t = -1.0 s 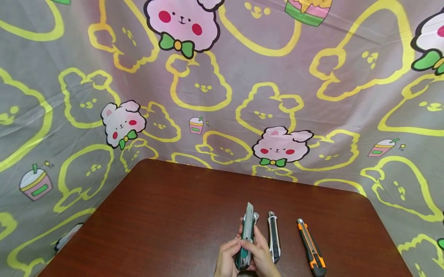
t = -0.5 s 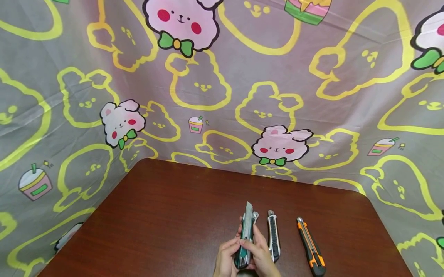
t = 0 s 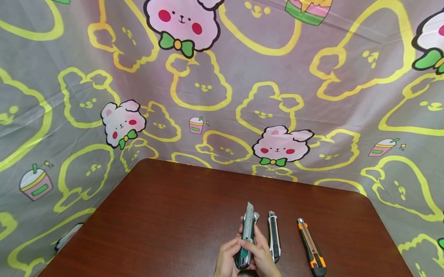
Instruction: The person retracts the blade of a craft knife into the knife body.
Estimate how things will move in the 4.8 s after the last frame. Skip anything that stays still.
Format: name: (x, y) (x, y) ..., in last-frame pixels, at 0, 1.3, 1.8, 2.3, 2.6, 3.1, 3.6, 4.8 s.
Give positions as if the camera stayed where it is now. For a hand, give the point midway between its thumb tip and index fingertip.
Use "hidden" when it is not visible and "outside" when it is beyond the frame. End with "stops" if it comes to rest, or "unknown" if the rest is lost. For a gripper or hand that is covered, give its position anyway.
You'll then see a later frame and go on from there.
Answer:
green and silver craft knife: (246, 236) (246, 237) (245, 236) (245, 236) (246, 235) (246, 236) (245, 236) (216, 222)
left hand: (248, 241) (247, 240) (245, 238) (244, 237) (244, 237) (244, 237) (244, 236) (211, 225)
right hand: (241, 230) (240, 231) (239, 232) (241, 231) (241, 232) (240, 232) (239, 231) (257, 228)

